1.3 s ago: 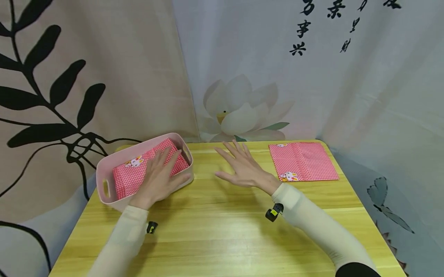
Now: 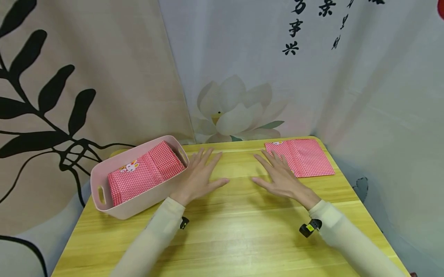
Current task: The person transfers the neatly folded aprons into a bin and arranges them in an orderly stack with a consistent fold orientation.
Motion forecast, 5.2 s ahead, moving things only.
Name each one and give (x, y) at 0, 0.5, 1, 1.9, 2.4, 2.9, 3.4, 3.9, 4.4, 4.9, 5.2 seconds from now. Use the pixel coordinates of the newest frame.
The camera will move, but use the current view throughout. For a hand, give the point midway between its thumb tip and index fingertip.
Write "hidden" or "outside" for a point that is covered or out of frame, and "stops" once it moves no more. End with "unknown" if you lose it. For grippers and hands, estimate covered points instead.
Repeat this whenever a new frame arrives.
left hand: (221, 166) (236, 170) (250, 172) (270, 171) (275, 168) unknown
right hand: (249, 166) (266, 167) (279, 167) (296, 164) (301, 161) (306, 158) (305, 155) (305, 155) (304, 157) (302, 160) (301, 161)

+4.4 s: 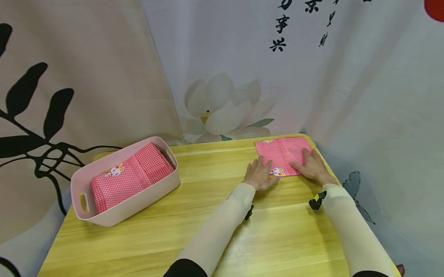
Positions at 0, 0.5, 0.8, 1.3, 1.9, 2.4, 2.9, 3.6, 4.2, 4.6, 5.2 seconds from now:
folded pink gingham apron with bunny print: (287, 157) (283, 159) (282, 160) (279, 162) (276, 163) (277, 166) (274, 169) (269, 168) (261, 165) (256, 161) (238, 157)
left hand: (271, 168) (268, 168) (266, 169) (264, 170) (259, 172) (255, 171) (250, 173) (243, 172) (235, 170) (229, 168) (212, 167)
right hand: (294, 155) (292, 158) (291, 159) (289, 159) (289, 161) (293, 161) (287, 163) (283, 165) (277, 163) (272, 159) (256, 154)

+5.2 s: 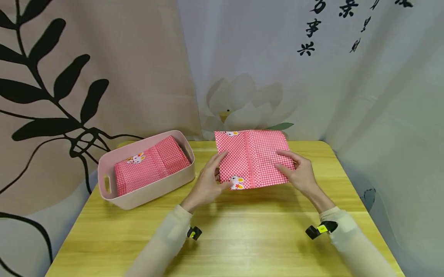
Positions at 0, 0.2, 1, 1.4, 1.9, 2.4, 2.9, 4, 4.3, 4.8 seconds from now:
folded pink gingham apron with bunny print: (254, 159) (245, 157) (215, 155) (197, 155) (180, 155) (162, 157) (151, 158) (145, 161) stops
left hand: (227, 166) (218, 164) (187, 164) (170, 165) (151, 166) (133, 168) (121, 167) (115, 169) (116, 171) (116, 174)
right hand: (272, 158) (264, 155) (234, 151) (218, 149) (200, 148) (184, 148) (170, 148) (163, 152) (164, 154) (164, 157)

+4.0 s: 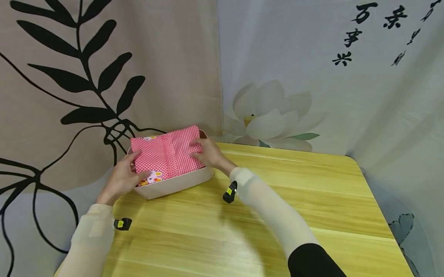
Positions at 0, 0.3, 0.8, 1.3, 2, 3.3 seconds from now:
left hand: (141, 160) (141, 162) (141, 164) (147, 166) (162, 160) (206, 162)
right hand: (186, 149) (186, 152) (186, 154) (187, 150) (187, 150) (225, 163)

